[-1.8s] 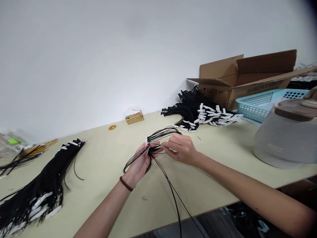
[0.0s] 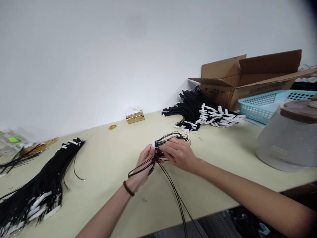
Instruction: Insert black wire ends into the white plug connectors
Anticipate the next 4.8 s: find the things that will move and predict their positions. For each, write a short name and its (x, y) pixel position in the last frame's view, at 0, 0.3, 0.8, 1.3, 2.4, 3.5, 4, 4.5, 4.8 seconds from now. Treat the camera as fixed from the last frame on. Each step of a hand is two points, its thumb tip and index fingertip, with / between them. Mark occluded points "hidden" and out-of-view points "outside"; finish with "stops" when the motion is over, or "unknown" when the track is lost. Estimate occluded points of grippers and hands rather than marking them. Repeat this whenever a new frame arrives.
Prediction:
black wire harness with white connectors: (158, 152) (158, 152) (151, 150) (150, 150) (149, 148) (150, 148) (150, 148) (154, 151) (156, 152)
left hand: (156, 147)/(159, 153) (156, 147)/(160, 154) (149, 145)/(149, 145) (149, 146)/(150, 146) (145, 143)/(148, 146) (146, 143)/(150, 145) (147, 143)/(150, 148) (152, 146)/(156, 150) (153, 146)/(157, 151)
right hand: (164, 149)/(165, 153) (164, 148)/(164, 153) (162, 152)/(154, 152) (158, 159)/(154, 160) (169, 135)/(166, 135) (165, 144)/(164, 148) (165, 143)/(167, 149) (162, 147)/(163, 151) (163, 148)/(163, 152)

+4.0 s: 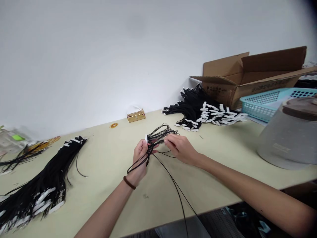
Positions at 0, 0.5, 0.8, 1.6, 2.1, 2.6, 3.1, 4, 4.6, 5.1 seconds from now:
black wire harness with white connectors: (152, 146) (156, 149) (157, 150) (152, 148) (154, 148) (151, 144) (150, 144) (153, 146) stops
left hand: (148, 141)/(151, 146) (153, 144)/(157, 148) (154, 144)/(159, 149) (150, 142)/(155, 144) (152, 142)/(156, 146) (148, 141)/(148, 142) (147, 141)/(148, 141) (149, 141)/(156, 141) (151, 141)/(157, 142) (152, 142)/(157, 145)
right hand: (166, 141)/(168, 147) (164, 145)/(164, 149) (165, 146)/(164, 150) (167, 139)/(166, 137) (177, 126)/(179, 125) (162, 154)/(157, 155) (161, 149)/(155, 150) (165, 145)/(164, 146) stops

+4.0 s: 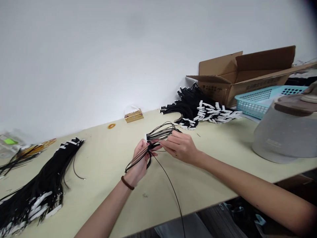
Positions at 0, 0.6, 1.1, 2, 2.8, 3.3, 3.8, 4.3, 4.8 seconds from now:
black wire harness with white connectors: (152, 145) (152, 146) (153, 146) (157, 149) (146, 144) (146, 144) (147, 142) (151, 145) (152, 146)
left hand: (148, 140)/(154, 140) (149, 141)/(155, 141) (150, 141)/(156, 144) (156, 144)/(158, 150) (144, 141)/(146, 139) (143, 141)/(143, 141) (143, 140)/(143, 143) (149, 142)/(151, 146) (150, 140)/(150, 147)
right hand: (163, 143)/(163, 145) (163, 144)/(162, 145) (164, 145)/(164, 147) (163, 146)/(165, 151) (158, 155)/(155, 159) (162, 142)/(156, 144) unknown

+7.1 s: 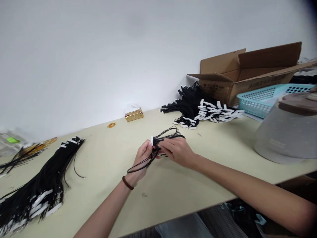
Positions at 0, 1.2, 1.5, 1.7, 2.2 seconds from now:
black wire harness with white connectors: (156, 147) (154, 148) (158, 151) (159, 153) (164, 137)
left hand: (153, 142)/(155, 150) (149, 141)/(154, 145) (150, 141)/(150, 143) (150, 145)/(147, 139) (150, 150)/(152, 150)
right hand: (161, 146)/(163, 150) (166, 138)/(161, 128) (160, 147)/(157, 142) (166, 133)/(164, 135) (185, 100)/(185, 112)

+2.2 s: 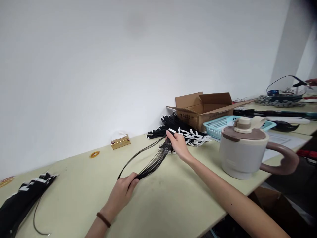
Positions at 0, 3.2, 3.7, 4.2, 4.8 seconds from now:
black wire harness with white connectors: hidden outside outside outside (148, 198)
left hand: (138, 181)/(140, 180) (7, 206)/(1, 211) outside (47, 184)/(29, 210) (143, 169)/(144, 168)
right hand: (166, 131)/(167, 141) (145, 202)/(132, 186) (142, 182)/(136, 178) (142, 183)/(136, 179) (144, 168)/(144, 176)

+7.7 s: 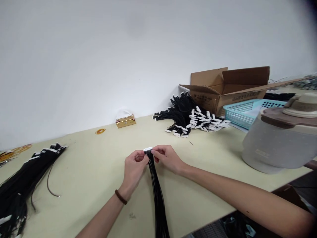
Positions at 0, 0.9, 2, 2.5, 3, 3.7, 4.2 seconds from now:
black wire harness with white connectors: (158, 195) (159, 196) (156, 191) (157, 185) (146, 172) (146, 165) (149, 158)
left hand: (150, 156)/(149, 155) (152, 159)/(150, 154) (144, 149)/(145, 153) (132, 143)/(137, 144) (110, 141)/(113, 140) (104, 143)/(110, 139) (136, 148)/(140, 144)
right hand: (151, 152)/(151, 156) (154, 158)/(152, 154) (151, 151)/(146, 146) (151, 159)/(144, 145) (152, 162)/(145, 162) (153, 159)/(148, 158) (154, 150)/(148, 148)

